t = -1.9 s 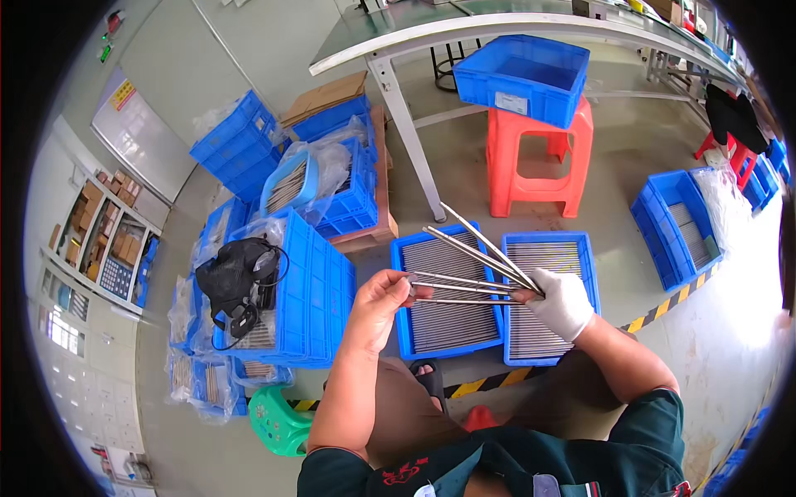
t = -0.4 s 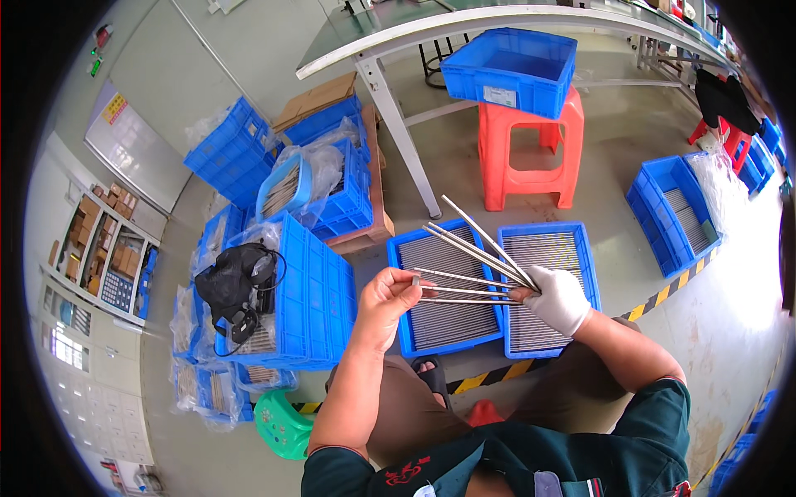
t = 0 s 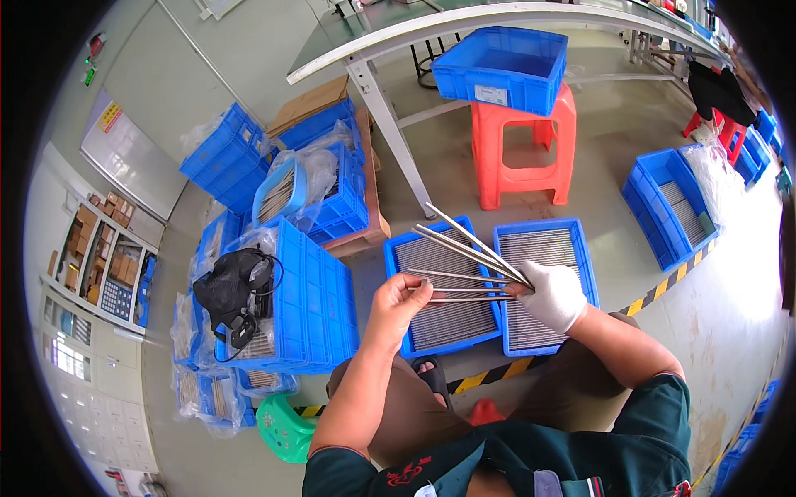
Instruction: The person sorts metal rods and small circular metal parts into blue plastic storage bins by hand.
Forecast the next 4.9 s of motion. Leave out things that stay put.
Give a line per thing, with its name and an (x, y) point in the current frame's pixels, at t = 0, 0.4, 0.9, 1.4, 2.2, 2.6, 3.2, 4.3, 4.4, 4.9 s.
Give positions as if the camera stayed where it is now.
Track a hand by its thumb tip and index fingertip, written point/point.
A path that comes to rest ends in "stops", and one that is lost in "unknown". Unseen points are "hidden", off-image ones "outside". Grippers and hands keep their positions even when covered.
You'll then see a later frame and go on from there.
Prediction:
small round metal ring gauge: (427, 285) (404, 280) (419, 291) (399, 277) (394, 283) (400, 289) (419, 299) (419, 302) (417, 298) (388, 264)
bunch of metal rods: (476, 266) (469, 274) (467, 285) (461, 309) (460, 315) (461, 319) (460, 328) (457, 345) (457, 343) (459, 306)
left hand: (427, 286)/(427, 283) (395, 273)/(404, 279) (420, 292)/(422, 284) (389, 273)/(404, 272) (389, 281)/(398, 272) (404, 297)/(408, 282) (424, 308)/(428, 293) (421, 308)/(425, 296) (417, 302)/(421, 294) (369, 260)/(395, 255)
right hand: (509, 286)/(527, 282) (511, 293)/(524, 290) (508, 299)/(526, 298) (500, 321)/(507, 331) (498, 324)/(512, 336) (497, 325)/(510, 337) (494, 337)/(501, 343) (494, 350)/(502, 349) (494, 346)/(506, 344) (509, 314)/(520, 303)

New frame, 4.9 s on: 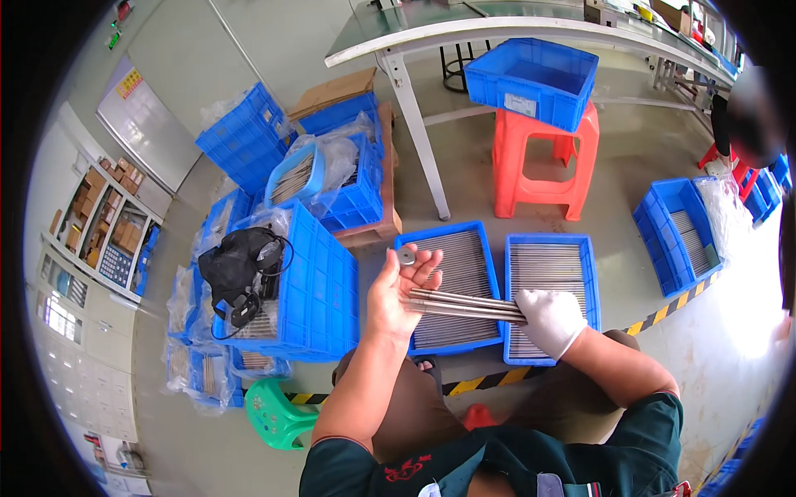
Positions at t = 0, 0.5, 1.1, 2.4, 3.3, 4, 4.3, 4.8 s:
small round metal ring gauge: (405, 256) (441, 239) (443, 263) (450, 274) (422, 273) (364, 290) (357, 291) (369, 295)
bunch of metal rods: (470, 306) (522, 276) (540, 278) (535, 276) hidden hidden hidden hidden
left hand: (387, 250)/(413, 248) (436, 231)/(447, 229) (434, 254)/(446, 257) (447, 265)/(447, 270) (417, 269)/(421, 267) (346, 283)/(369, 283) (340, 284)/(364, 284) (354, 290)/(373, 284)
right hand: (517, 319)/(529, 309) (552, 287)/(569, 277) (553, 275)/(563, 285) (537, 279)/(546, 278) (541, 272)/(544, 270) (475, 274)/(474, 273) (466, 271)/(466, 271) (457, 296)/(470, 295)

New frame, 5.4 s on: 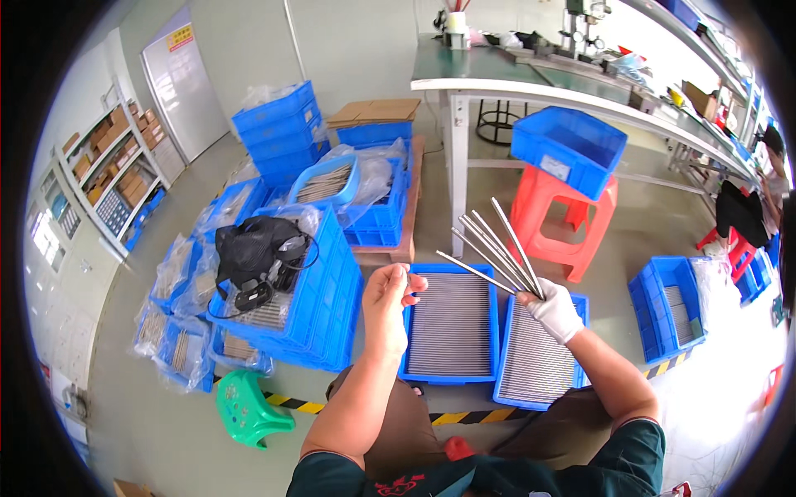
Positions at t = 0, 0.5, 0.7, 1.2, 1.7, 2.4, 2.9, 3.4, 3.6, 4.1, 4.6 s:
small round metal ring gauge: (405, 276) (456, 301) (464, 299) (463, 291) (458, 299) (446, 291) (448, 297) (455, 301) (443, 287) (452, 304) (449, 298)
bunch of metal rods: (498, 257) (517, 305) (518, 312) (514, 316) (508, 322) (499, 323) (494, 328) (498, 324) (495, 327) (489, 338) (485, 343)
left hand: (398, 268)/(409, 268) (451, 289)/(461, 297) (464, 297)/(467, 296) (458, 287)/(466, 291) (459, 304)/(463, 293) (440, 294)/(444, 287) (449, 299)/(454, 291) (454, 303)/(456, 293) (440, 287)/(444, 284) (455, 309)/(455, 298) (449, 299)/(453, 298)
right hand: (518, 296)/(521, 291) (549, 332)/(564, 336) (553, 333)/(566, 335) (540, 348)/(537, 344) (535, 355)/(534, 353) (530, 354)/(528, 356) (528, 348)/(532, 361) (528, 351)/(529, 354) (527, 352)/(529, 357) (523, 356)/(528, 361) (522, 360)/(527, 365)

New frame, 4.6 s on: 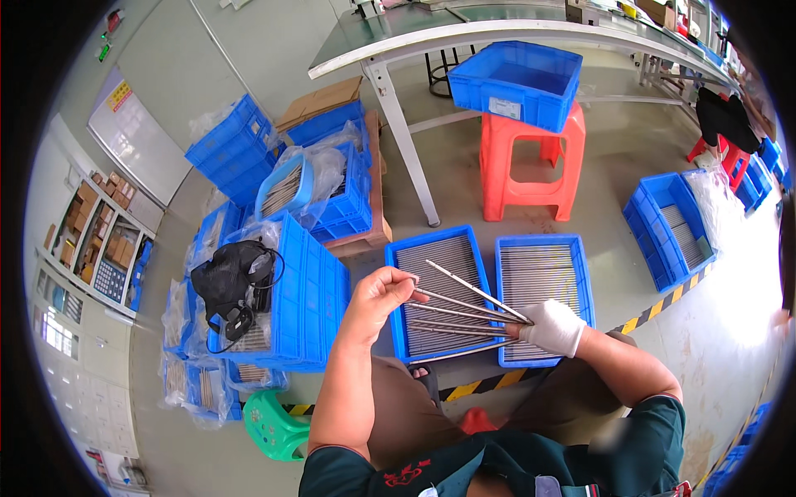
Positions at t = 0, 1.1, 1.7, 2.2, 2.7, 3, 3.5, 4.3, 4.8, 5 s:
small round metal ring gauge: (412, 281) (413, 276) (416, 287) (452, 292) (435, 290) (426, 288) (411, 287) (409, 274) (416, 283) (416, 285)
bunch of metal rods: (466, 317) (462, 338) (463, 339) (475, 280) (475, 309) (467, 296) (489, 249) (479, 264) stops
left hand: (410, 282)/(416, 279) (407, 280)/(414, 275) (417, 294)/(421, 279) (454, 297)/(458, 287) (484, 299)/(468, 297) (492, 311)/(486, 301) (421, 293)/(421, 278) (395, 267)/(418, 266) (413, 280)/(420, 277) (413, 286)/(417, 284)
right hand: (508, 329)/(518, 330) (500, 346)/(511, 346) (500, 351)/(509, 351) (496, 330)/(508, 334) (502, 303)/(477, 347) (492, 351)/(479, 363) (518, 280)/(525, 288) (518, 296)/(529, 293) (521, 294)/(540, 293) (521, 292)/(544, 292)

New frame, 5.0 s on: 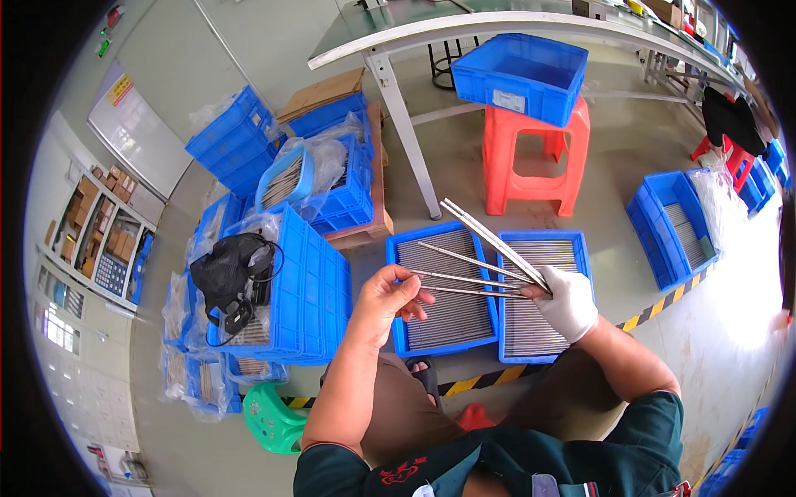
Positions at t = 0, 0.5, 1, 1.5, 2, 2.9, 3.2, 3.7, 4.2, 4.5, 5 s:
small round metal ring gauge: (417, 280) (420, 284) (406, 276) (392, 270) (406, 276) (427, 286) (377, 265) (404, 280) (392, 279) (399, 283) (400, 288)
bunch of metal rods: (485, 263) (482, 264) (480, 269) (480, 269) (473, 281) (471, 298) (471, 297) (462, 315) (460, 318) (457, 322) (457, 325)
left hand: (414, 280)/(418, 278) (417, 283)/(421, 280) (403, 272)/(414, 274) (399, 273)/(405, 268) unknown
right hand: (524, 288)/(547, 288) (522, 288)/(543, 288) (521, 293)/(543, 291) (521, 296)/(541, 295) (518, 304)/(535, 302) (515, 312)/(534, 310) (513, 315)/(526, 313) (508, 334)/(507, 337) (508, 338)/(510, 346) stops

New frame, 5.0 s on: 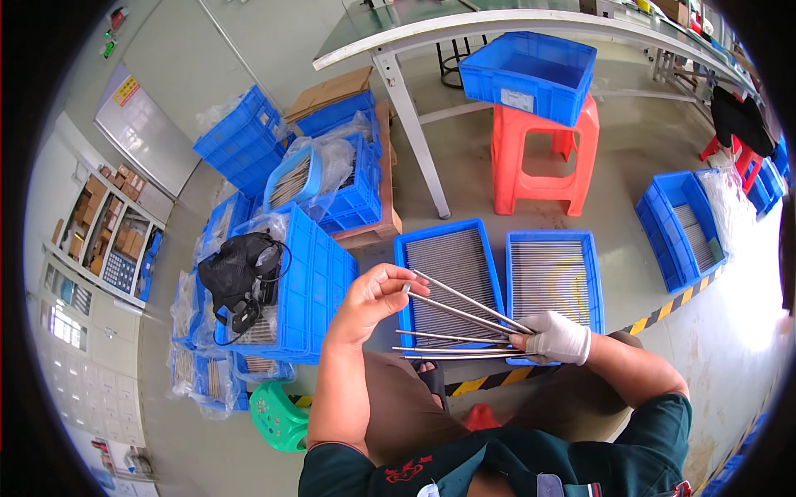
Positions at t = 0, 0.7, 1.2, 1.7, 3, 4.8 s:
small round metal ring gauge: (405, 290) (406, 286) (405, 284) (434, 259) (445, 270) (369, 291)
bunch of metal rods: (463, 327) (463, 340) (465, 338) (480, 300) (534, 262) hidden
left hand: (415, 299)/(418, 279) (403, 284)/(413, 279) (403, 281)/(410, 276) (415, 248)/(437, 250) (434, 259)/(445, 265) (347, 285)/(375, 281)
right hand: (509, 338)/(514, 348) (508, 346)/(511, 354) (512, 343)/(517, 348) (524, 314)/(542, 304) (549, 261)/(558, 267) (490, 262)/(484, 256)

